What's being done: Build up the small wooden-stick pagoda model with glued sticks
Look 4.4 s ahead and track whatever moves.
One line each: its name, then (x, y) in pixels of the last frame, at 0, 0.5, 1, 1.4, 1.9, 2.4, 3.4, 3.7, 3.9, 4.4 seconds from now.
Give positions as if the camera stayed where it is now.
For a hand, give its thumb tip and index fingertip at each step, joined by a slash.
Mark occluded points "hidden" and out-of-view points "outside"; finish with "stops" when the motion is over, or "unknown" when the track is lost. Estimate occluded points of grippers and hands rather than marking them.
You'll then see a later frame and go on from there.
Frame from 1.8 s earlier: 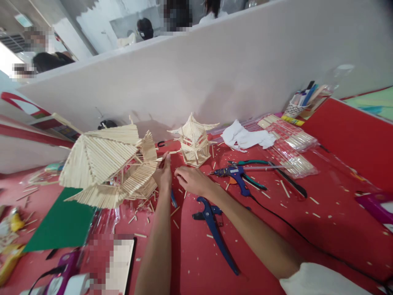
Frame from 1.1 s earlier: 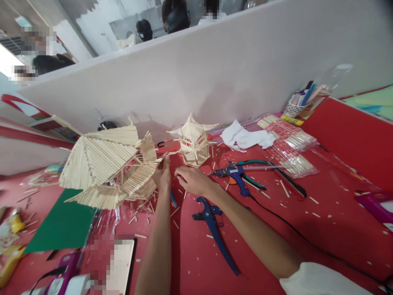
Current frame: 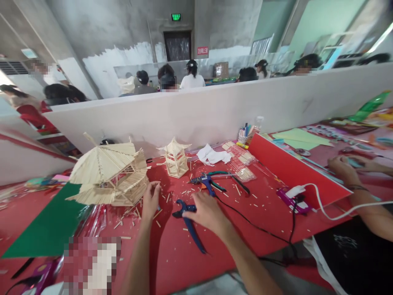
blue pipe cutter: (187, 218) (187, 191) (182, 194) (182, 194) (182, 193) (181, 191) (184, 211) (184, 211) (184, 208) (184, 208)
short wooden stick: (156, 183) (163, 187) (168, 189) (168, 190) (168, 188) (169, 188) (157, 183) (160, 183) (168, 183) (153, 165)
left hand: (160, 185)/(160, 184) (166, 188)/(168, 188) (170, 190)/(171, 195) (171, 190)/(173, 194) (171, 190)/(173, 194) (171, 190)/(172, 194) (159, 184)/(157, 183) (160, 184)/(160, 182) (167, 185)/(167, 183) (159, 175)/(158, 173)
right hand: (186, 213)/(192, 198) (184, 194)/(184, 194) (182, 195)/(182, 200) (183, 196)/(181, 199) (183, 197)/(181, 195) (182, 194)/(184, 195) (181, 209)/(184, 199) (179, 204)/(182, 197) (171, 187)/(169, 183) (163, 167)/(158, 168)

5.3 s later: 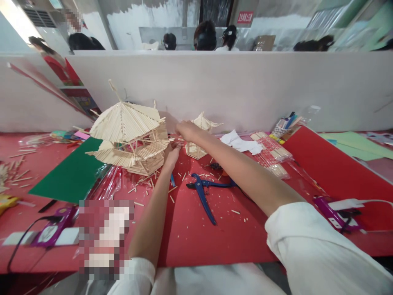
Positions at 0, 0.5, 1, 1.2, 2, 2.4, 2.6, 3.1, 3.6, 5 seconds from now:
short wooden stick: (173, 138) (172, 139) (172, 139) (172, 139) (172, 139) (172, 139) (172, 139) hidden hidden (189, 157)
left hand: (180, 143)/(179, 141) (180, 143)/(179, 140) (179, 144)/(178, 139) (179, 144)/(177, 139) (179, 143)/(177, 139) (179, 145)/(178, 141) (178, 146)/(177, 142) (180, 169)/(181, 169) (195, 173)/(199, 173) (190, 156)/(187, 157)
right hand: (181, 136)/(180, 135) (182, 136)/(179, 136) (182, 136)/(178, 136) (181, 136)/(178, 136) (181, 136)/(177, 137) (182, 134)/(178, 134) (186, 130)/(178, 132) (198, 166)/(194, 168) (198, 166)/(195, 167) (190, 157)/(189, 159)

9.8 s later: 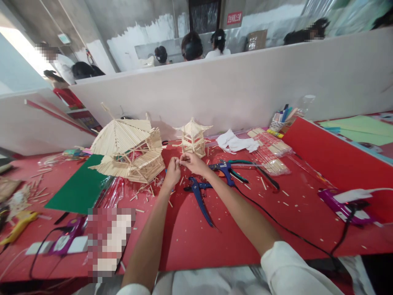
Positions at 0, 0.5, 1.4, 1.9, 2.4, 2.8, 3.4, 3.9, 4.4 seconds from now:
short wooden stick: (180, 161) (177, 163) (181, 162) (178, 164) (180, 159) (179, 157) (168, 151) (167, 148) (166, 148)
left hand: (179, 159)/(179, 164) (175, 158)/(174, 161) (179, 163)/(182, 164) (178, 163)/(179, 164) (180, 161)/(179, 160) (179, 158)/(177, 158) (172, 151)/(171, 153) (171, 148)/(171, 148) (170, 147)/(170, 146)
right hand: (177, 163)/(181, 162) (180, 167)/(181, 163) (181, 165)/(184, 160) (181, 167)/(185, 162) (182, 160)/(184, 158) (180, 158)/(181, 157) (186, 154)/(185, 154) stops

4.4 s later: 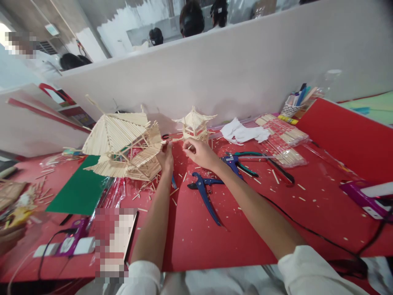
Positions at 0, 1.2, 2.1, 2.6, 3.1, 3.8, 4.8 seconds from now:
right hand: (185, 150)/(184, 150) (186, 151)/(184, 151) (192, 151)/(190, 151) (192, 152)/(190, 153) (192, 157)/(191, 159) (193, 160)/(191, 162) (192, 162)/(190, 164)

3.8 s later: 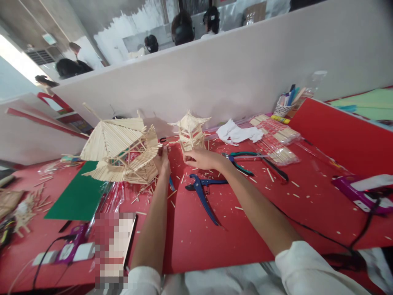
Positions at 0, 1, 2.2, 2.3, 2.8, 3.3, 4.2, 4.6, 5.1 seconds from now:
right hand: (189, 162)/(187, 164) (189, 164)/(187, 166) (189, 168)/(188, 170) (189, 168)/(188, 170) (190, 169)/(188, 170) (191, 170)/(188, 171) (224, 159)/(226, 161) (217, 164)/(223, 167) (195, 179)/(200, 176)

